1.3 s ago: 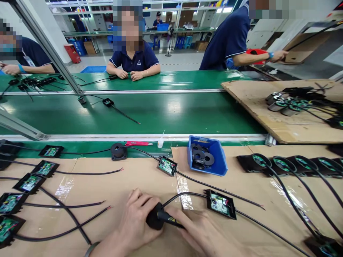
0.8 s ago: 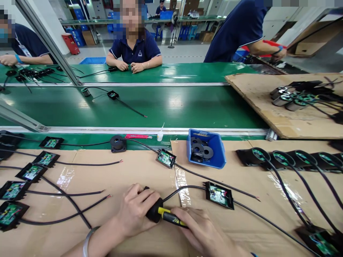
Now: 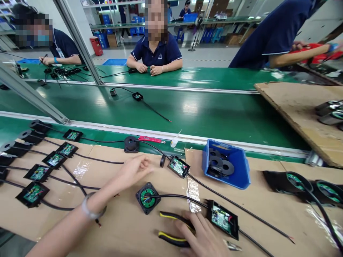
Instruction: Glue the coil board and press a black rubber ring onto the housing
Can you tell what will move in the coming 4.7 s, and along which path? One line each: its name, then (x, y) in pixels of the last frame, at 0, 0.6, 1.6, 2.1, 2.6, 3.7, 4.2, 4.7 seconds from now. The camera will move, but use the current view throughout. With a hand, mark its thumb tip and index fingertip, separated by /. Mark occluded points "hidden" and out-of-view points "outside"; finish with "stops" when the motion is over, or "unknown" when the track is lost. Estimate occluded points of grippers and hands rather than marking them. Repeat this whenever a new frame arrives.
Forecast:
black coil housing with cable and driver box: (148, 198) (148, 198) (148, 198) (148, 198) (148, 198) (167, 204) (166, 209) (166, 209)
yellow and black pliers: (243, 240) (307, 247) hidden hidden hidden hidden hidden hidden
black rubber ring: (162, 161) (146, 172) (133, 164) (126, 159) (135, 182) (154, 187) (158, 206) hidden
left hand: (154, 171)/(151, 166) (145, 167)/(138, 162) unknown

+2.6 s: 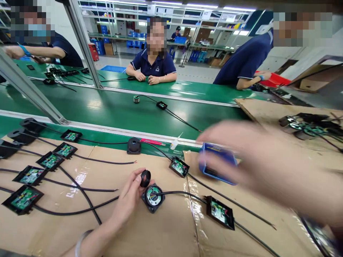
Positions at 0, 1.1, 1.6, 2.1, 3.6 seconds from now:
black coil housing with cable and driver box: (153, 197) (174, 201) (176, 203) (176, 203) (169, 203)
black rubber ring: (145, 178) (159, 184) (163, 194) hidden (152, 169)
small white glue bottle: (174, 143) (174, 143) (174, 143) (174, 143) (217, 195)
left hand: (140, 173)/(144, 169) (156, 180)/(158, 179) (163, 200)/(159, 185) unknown

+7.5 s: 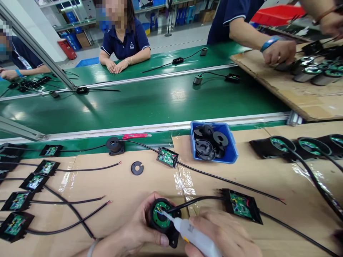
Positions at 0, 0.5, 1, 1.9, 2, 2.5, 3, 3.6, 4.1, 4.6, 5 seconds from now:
black coil housing with cable and driver box: (163, 217) (163, 216) (151, 200) (147, 199) (147, 199) (147, 199) (147, 199) (147, 199) (147, 199) (152, 201) (153, 201)
black rubber ring: (137, 168) (137, 168) (137, 168) (134, 167) (132, 169) (144, 217) (139, 256) (125, 210) (143, 199) (145, 200) (148, 200)
small white glue bottle: (195, 237) (202, 236) (197, 148) (161, 131) stops
left hand: (170, 253)/(168, 208) (168, 250)/(167, 206) (158, 212)/(153, 192) (134, 173)/(134, 158) (132, 176)/(127, 158) (138, 236)/(126, 185) (127, 224)/(145, 232) (118, 208)/(132, 191) (138, 206)/(144, 193) (139, 210)/(146, 203) (140, 216)/(153, 208)
right hand: (191, 249)/(190, 227) (199, 246)/(194, 226) (194, 152)/(192, 144) (165, 194)/(165, 174) (169, 213)/(170, 184) (148, 237)/(154, 195) outside/(149, 255) (154, 220)/(155, 194) (158, 206)/(161, 202) (172, 197)/(163, 197) (172, 196)/(165, 199)

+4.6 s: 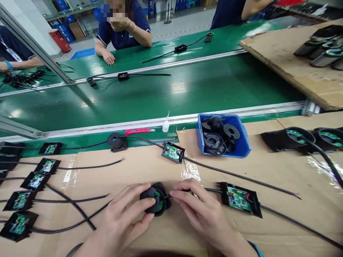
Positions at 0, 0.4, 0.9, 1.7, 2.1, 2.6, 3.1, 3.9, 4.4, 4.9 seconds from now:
black coil housing with cable and driver box: (159, 199) (160, 199) (160, 199) (161, 198) (158, 199) (153, 206) (155, 201) (152, 201) (154, 203) (156, 206)
black rubber ring: (152, 199) (155, 198) (156, 199) (158, 197) (156, 199) (153, 208) (155, 202) (151, 204) (152, 207) (152, 211)
left hand: (146, 209)/(154, 203) (148, 216)/(161, 207) (146, 216)/(163, 207) (154, 215)/(163, 208) (155, 213)/(162, 207) (152, 198)/(161, 195) (153, 197)/(159, 194) (158, 195)/(154, 201) (162, 202)/(151, 201) (156, 204)/(147, 201)
right hand: (181, 195)/(171, 196) (181, 195)/(173, 198) (183, 195)/(173, 197) (183, 194)/(173, 195) (184, 204)/(175, 199) (160, 206)/(154, 184) (159, 208)/(154, 184) (158, 204)/(151, 186) (157, 207)/(148, 191) (150, 214)/(150, 208)

